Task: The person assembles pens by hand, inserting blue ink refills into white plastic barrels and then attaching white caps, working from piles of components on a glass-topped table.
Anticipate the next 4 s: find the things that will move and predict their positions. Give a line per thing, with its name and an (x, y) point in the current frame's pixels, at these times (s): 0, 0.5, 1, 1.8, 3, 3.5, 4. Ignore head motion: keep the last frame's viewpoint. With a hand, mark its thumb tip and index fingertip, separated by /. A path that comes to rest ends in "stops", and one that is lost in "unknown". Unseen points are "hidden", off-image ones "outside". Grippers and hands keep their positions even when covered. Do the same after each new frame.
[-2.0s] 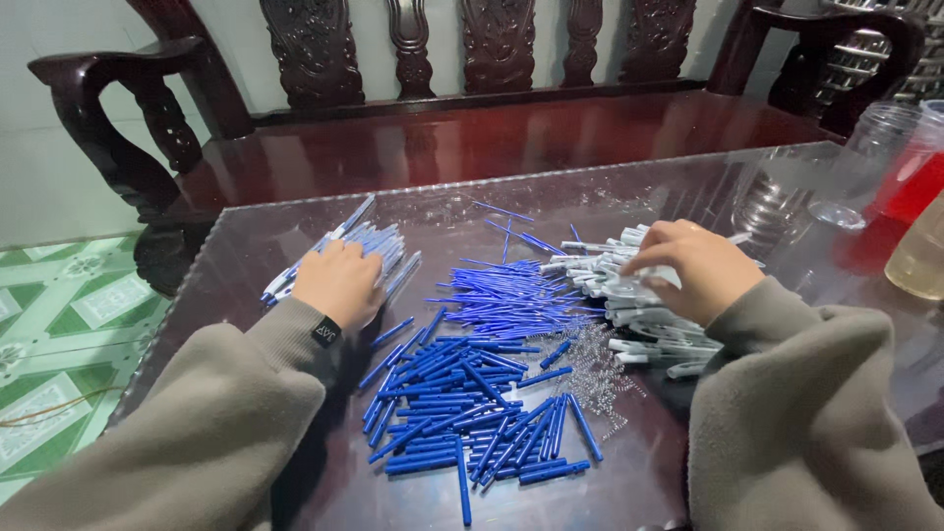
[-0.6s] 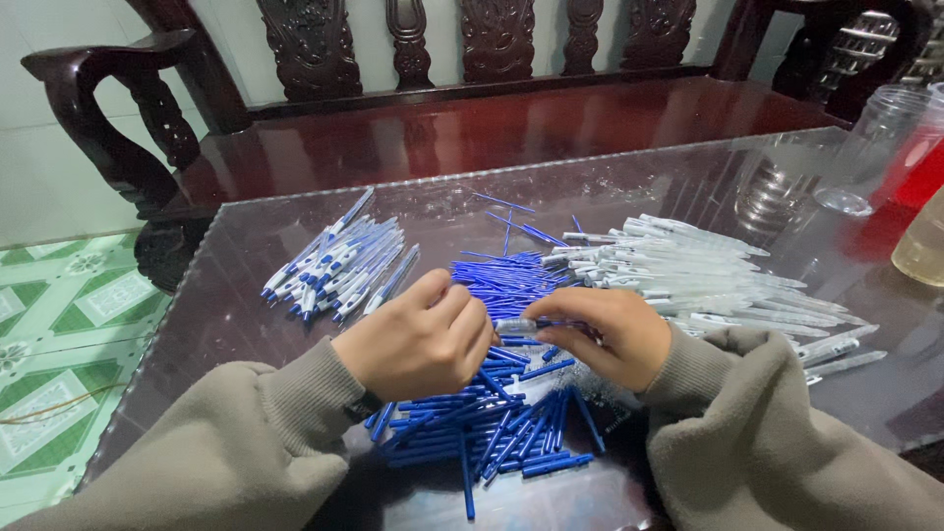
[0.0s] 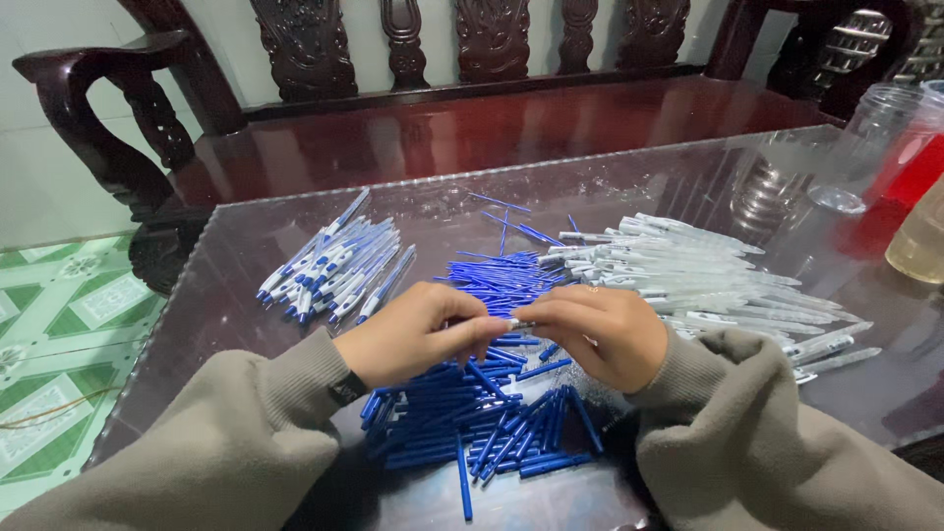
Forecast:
white and blue pen: (510, 322) (508, 314) (538, 322) (571, 303) (635, 284) hidden hidden
left hand: (508, 322)/(482, 358) (484, 317)/(460, 348) (491, 322)/(472, 322) (440, 323)/(425, 345) (376, 281)/(349, 265) (372, 296)/(363, 285) (523, 355)/(522, 337)
right hand: (536, 325)/(515, 318) (558, 317)/(517, 308) (550, 330)/(513, 310) (577, 301)/(540, 289) (617, 286)/(607, 282) (630, 274)/(622, 262) (541, 356)/(510, 301)

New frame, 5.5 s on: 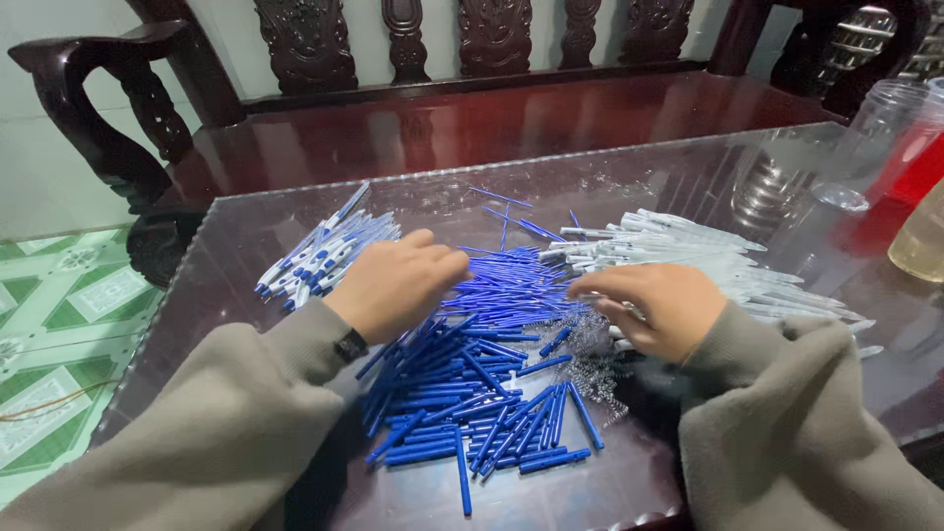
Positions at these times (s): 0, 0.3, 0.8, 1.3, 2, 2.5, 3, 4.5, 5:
white and blue pen: (625, 308) (605, 301) (614, 265) hidden hidden hidden hidden hidden hidden
white and blue pen: hidden hidden hidden hidden (428, 229) (527, 298) (519, 329) (526, 317) (603, 304)
left hand: (453, 279)/(451, 278) (414, 267)/(403, 250) (376, 262)/(373, 264) (384, 261)/(376, 265) (400, 239)/(398, 239) (479, 292)/(496, 274) (492, 321)/(470, 325) (512, 322)/(506, 337) (446, 283)/(431, 283)
right hand: (604, 301)/(571, 293) (614, 304)/(599, 299) (630, 258)/(603, 272) (652, 247)/(641, 243) (651, 229)/(647, 206) (569, 307)/(532, 287) (560, 330)/(538, 319) (566, 324)/(540, 315) (614, 309)/(589, 308)

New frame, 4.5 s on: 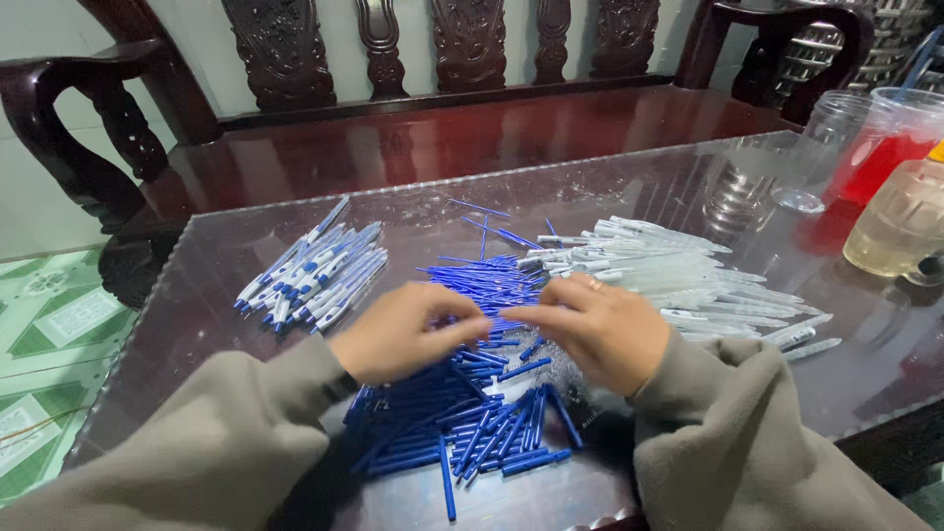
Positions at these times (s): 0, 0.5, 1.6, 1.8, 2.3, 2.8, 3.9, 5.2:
white and blue pen: (501, 320) (576, 306) (618, 266) (617, 257) (625, 258) hidden hidden hidden
white and blue pen: hidden hidden hidden hidden hidden hidden (514, 349) (493, 334)
left hand: (488, 324)/(483, 340) (425, 291)/(411, 292) (351, 293)/(349, 297) (353, 295)/(353, 300) (352, 293)/(353, 302) (357, 295)/(356, 302) (491, 357)/(486, 340) (489, 332)/(462, 374)
right hand: (540, 325)/(515, 317) (586, 311)/(563, 311) (564, 309)/(566, 325) (560, 313)/(562, 328) (603, 257)/(583, 231) (609, 262)/(602, 247) (532, 356)/(494, 335) (535, 328)/(506, 324)

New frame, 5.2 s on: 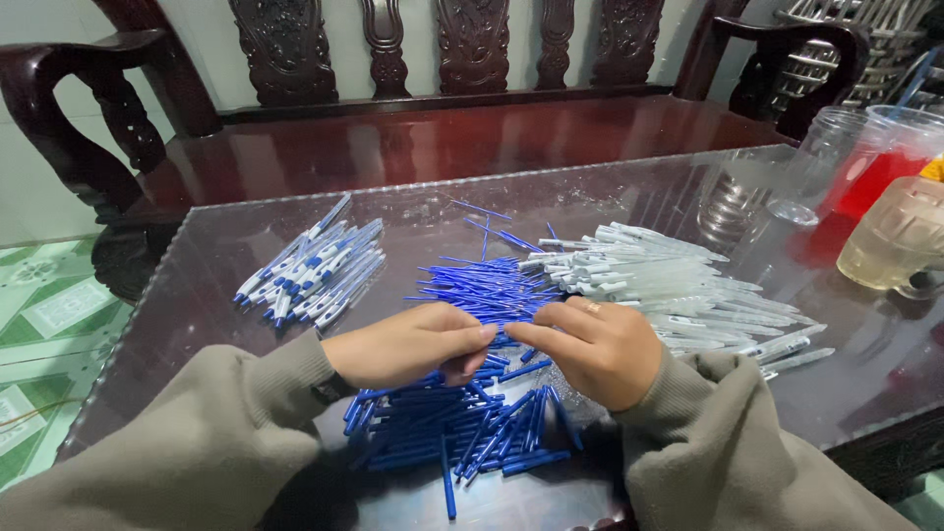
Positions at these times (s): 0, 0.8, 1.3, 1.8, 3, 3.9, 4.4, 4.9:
white and blue pen: (499, 336) hidden hidden (527, 343) (637, 296) hidden hidden hidden
left hand: (495, 335)/(467, 376) (482, 340)/(445, 369) (505, 338)/(485, 318) (520, 354)/(512, 357) (352, 290)/(341, 284) (347, 281)/(345, 292) (501, 372)/(485, 375) (465, 337)/(472, 317)
right hand: (540, 332)/(511, 327) (549, 327)/(526, 329) (562, 328)/(511, 322) (542, 344)/(520, 334) (624, 294)/(600, 285) (643, 260)/(622, 241) (504, 399)/(477, 312) (524, 323)/(498, 312)

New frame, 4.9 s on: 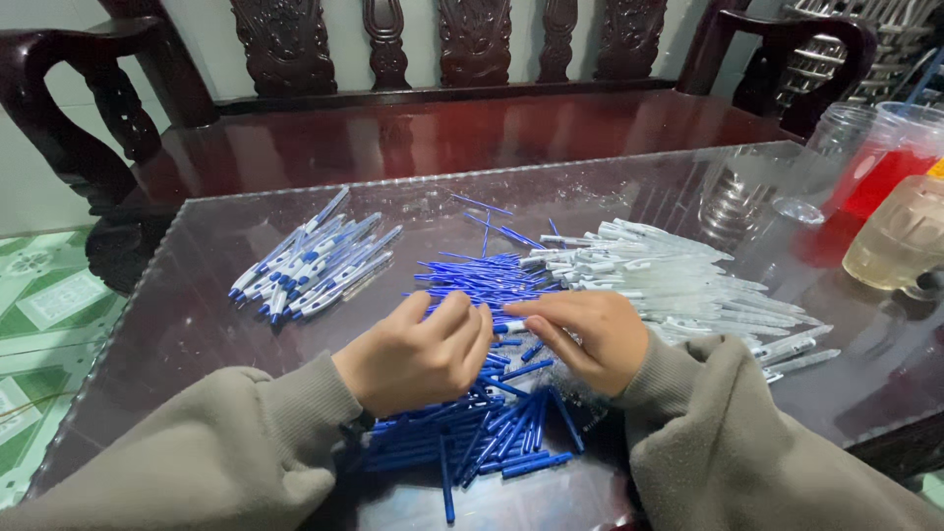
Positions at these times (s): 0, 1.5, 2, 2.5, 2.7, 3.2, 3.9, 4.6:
white and blue pen: (510, 326) (517, 341) (557, 316) (554, 310) (568, 304) (599, 290) (637, 274) hidden
left hand: (470, 332)/(478, 312) (493, 339)/(480, 338) (459, 312)/(459, 307) (490, 307)/(477, 310) (452, 274)/(433, 278) (390, 277)/(376, 261) (315, 324)/(318, 302) (313, 322)/(297, 319)
right hand: (530, 319)/(503, 307) (530, 339)/(500, 336) (567, 315)/(539, 305) (563, 308)/(533, 304) (579, 311)/(561, 308) (591, 323)/(584, 319) (638, 283)/(612, 267) (652, 285)/(623, 251)

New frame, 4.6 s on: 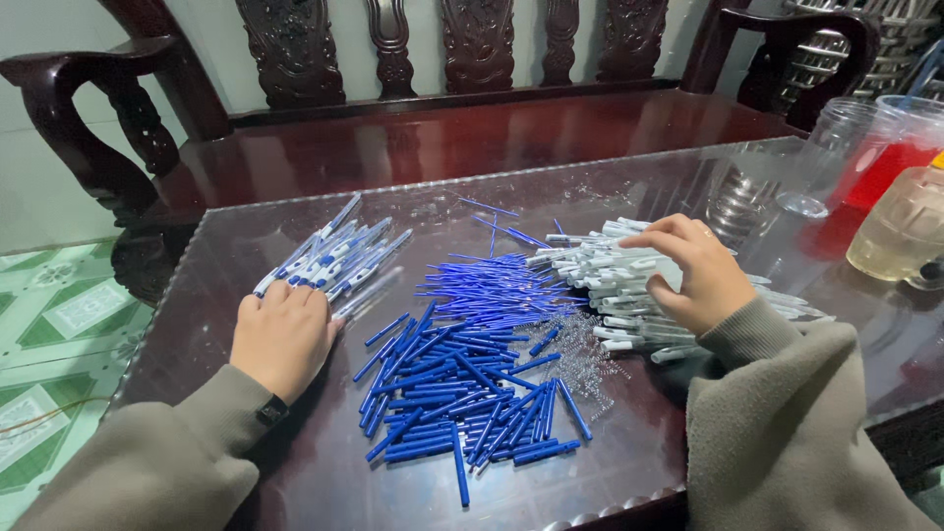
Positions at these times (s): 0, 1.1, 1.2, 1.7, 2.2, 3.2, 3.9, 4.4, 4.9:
white and blue pen: hidden (465, 375) (462, 367) hidden hidden (621, 293) (631, 249) hidden hidden
left hand: (329, 322)/(314, 320) (471, 389)/(423, 398) (468, 382)/(417, 389) (443, 348)/(419, 372) (502, 338)/(469, 327) (403, 255)/(401, 254) (374, 235)/(362, 228) (364, 242)/(362, 243) (407, 218)/(412, 219)
right hand: (654, 279)/(625, 246) (477, 379)/(463, 365) (473, 374)/(454, 357) (510, 338)/(476, 328) (528, 320)/(498, 311) (605, 303)/(595, 307) (614, 255)/(604, 251) (632, 260)/(614, 248) (635, 255)/(617, 249)

